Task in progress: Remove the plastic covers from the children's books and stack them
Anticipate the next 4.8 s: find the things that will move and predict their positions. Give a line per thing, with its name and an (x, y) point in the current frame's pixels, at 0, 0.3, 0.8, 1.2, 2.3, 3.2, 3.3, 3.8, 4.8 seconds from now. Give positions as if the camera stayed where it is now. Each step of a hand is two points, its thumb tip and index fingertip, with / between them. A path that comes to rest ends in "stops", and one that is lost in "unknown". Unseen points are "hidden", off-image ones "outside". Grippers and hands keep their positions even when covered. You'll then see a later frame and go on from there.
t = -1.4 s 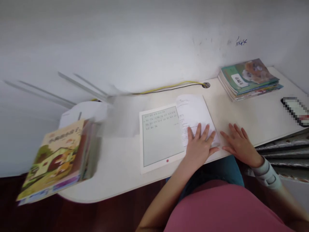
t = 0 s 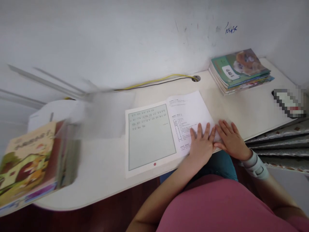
orange and green workbook: (171, 129) (173, 130) (172, 132) (174, 130) (178, 128) (185, 128) (187, 126) (184, 126) (189, 126)
clear plastic book cover: (175, 129) (175, 131) (182, 129) (182, 129) (182, 129) (182, 129) (182, 129) (182, 129) (184, 126)
left hand: (217, 143)/(215, 128) (218, 146)/(214, 131) (210, 133)/(203, 114) (213, 131)/(204, 113) (196, 128)/(188, 109) (205, 118)/(197, 105) (204, 119)/(196, 106) (149, 141)/(135, 128) (145, 143)/(145, 132)
right hand: (214, 143)/(215, 126) (217, 141)/(216, 126) (219, 129)/(217, 116) (218, 131)/(217, 116) (217, 131)/(218, 115) (219, 131)/(218, 116) (220, 131)/(219, 117) (210, 135)/(204, 126) (201, 139)/(203, 124)

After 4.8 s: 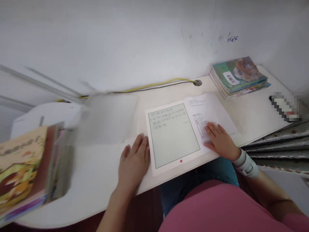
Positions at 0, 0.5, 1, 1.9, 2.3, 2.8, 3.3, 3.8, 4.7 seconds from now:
orange and green workbook: (192, 130) (189, 134) (188, 131) (193, 131) (195, 131) (196, 129) (196, 130) (196, 129) (221, 119)
clear plastic book cover: (190, 130) (185, 137) (185, 132) (192, 131) (193, 131) (193, 131) (191, 135) (190, 138) (184, 137)
left hand: (148, 148)/(147, 136) (156, 148)/(147, 132) (159, 149)/(143, 136) (157, 149)/(144, 137) (157, 149)/(145, 137) (158, 148)/(150, 137) (156, 153)/(150, 142) (152, 146)/(158, 147) (150, 150)/(142, 140)
right hand: (204, 143)/(205, 128) (201, 147)/(202, 132) (199, 147)/(201, 130) unknown

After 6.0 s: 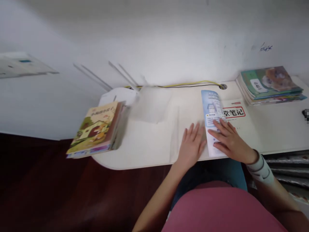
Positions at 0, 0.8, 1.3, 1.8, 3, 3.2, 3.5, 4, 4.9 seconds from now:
orange and green workbook: (228, 124) (220, 127) (222, 128) (222, 128) (218, 128) (217, 128) (219, 128) (217, 128) (215, 129)
left hand: (204, 141)/(202, 127) (193, 141)/(182, 127) (193, 141)/(183, 128) (194, 141)/(183, 128) (206, 152)/(202, 133) (204, 152)/(200, 136) (201, 146)/(198, 131) (200, 144)/(197, 130) (202, 146)/(199, 133)
right hand: (215, 144)/(208, 132) (197, 145)/(192, 136) (198, 109)/(198, 97) (198, 110)/(199, 105) (213, 142)/(212, 124) (213, 142)/(210, 125) (212, 141)/(210, 125) (211, 144)/(209, 125) (210, 145)/(208, 128)

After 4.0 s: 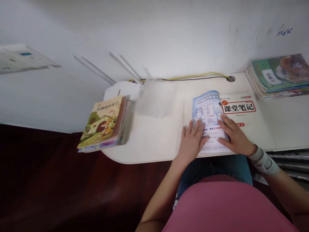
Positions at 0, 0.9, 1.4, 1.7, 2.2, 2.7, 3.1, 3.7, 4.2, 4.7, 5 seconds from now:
orange and green workbook: (225, 124) (223, 124) (223, 124) (222, 124) (222, 124) (216, 130) (221, 122) (215, 120) stops
clear plastic book cover: (222, 125) (222, 125) (222, 125) (222, 125) (221, 125) (206, 139) (221, 122) (216, 119) stops
left hand: (207, 139)/(204, 125) (209, 141)/(206, 128) (207, 138)/(200, 122) (192, 139)/(181, 124) (175, 136)/(174, 135) (177, 157)/(183, 154) (210, 124)/(206, 110) (201, 91)/(199, 94) (193, 97)/(192, 91) (218, 107)/(210, 98) (210, 107)/(208, 98)
right hand: (219, 139)/(217, 120) (217, 141)/(215, 123) (216, 140)/(215, 122) (214, 143)/(215, 124) (207, 132)/(208, 117) (218, 154)/(211, 137) (245, 125)/(252, 110) (247, 107)/(246, 109) (239, 97)/(237, 96) (242, 94)/(240, 88) (209, 110)/(213, 100)

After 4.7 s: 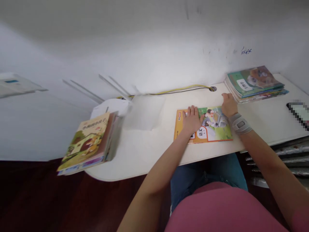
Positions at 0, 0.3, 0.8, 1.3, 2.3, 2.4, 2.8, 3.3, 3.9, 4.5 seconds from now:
orange and green workbook: (203, 125) (201, 125) (202, 124) (202, 126) (199, 121) (199, 121) (199, 119) (199, 121) (202, 127) (204, 126)
left hand: (203, 115)/(196, 107) (196, 115)/(194, 108) (195, 114)/(195, 107) (181, 115)/(178, 112) (181, 109)/(180, 110) (181, 109)/(179, 110) (179, 107)/(176, 111) (179, 107)/(176, 112) (191, 113)/(191, 107) (190, 114)/(188, 110)
right hand: (223, 101)/(220, 96) (195, 118)/(198, 109) (206, 114)/(205, 109) (205, 114)/(204, 111) (208, 110)/(207, 108) (210, 111)/(208, 109) (219, 103)/(220, 105) (219, 101)/(224, 106) (217, 107)/(225, 111) (219, 115)/(219, 106)

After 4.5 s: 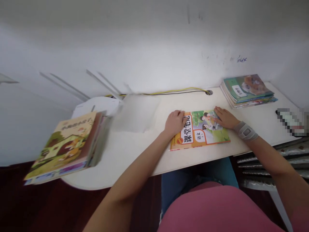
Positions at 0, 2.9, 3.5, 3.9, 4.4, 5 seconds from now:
orange and green workbook: (200, 130) (254, 85) (244, 87) stops
clear plastic book cover: (200, 130) (254, 85) (244, 87) stops
clear plastic book cover: (135, 113) (135, 113) (132, 115) (134, 115) (134, 114) (177, 113)
left hand: (186, 117)/(184, 113) (227, 90)/(229, 86) (142, 126)/(142, 124) (136, 126)/(140, 126) (142, 119)/(141, 122) (172, 123)/(171, 111)
right hand: (215, 119)/(214, 109) (217, 114)/(215, 117) (217, 117)/(216, 119) (218, 116)/(217, 118) (217, 116)/(216, 117) (208, 131)/(213, 115)

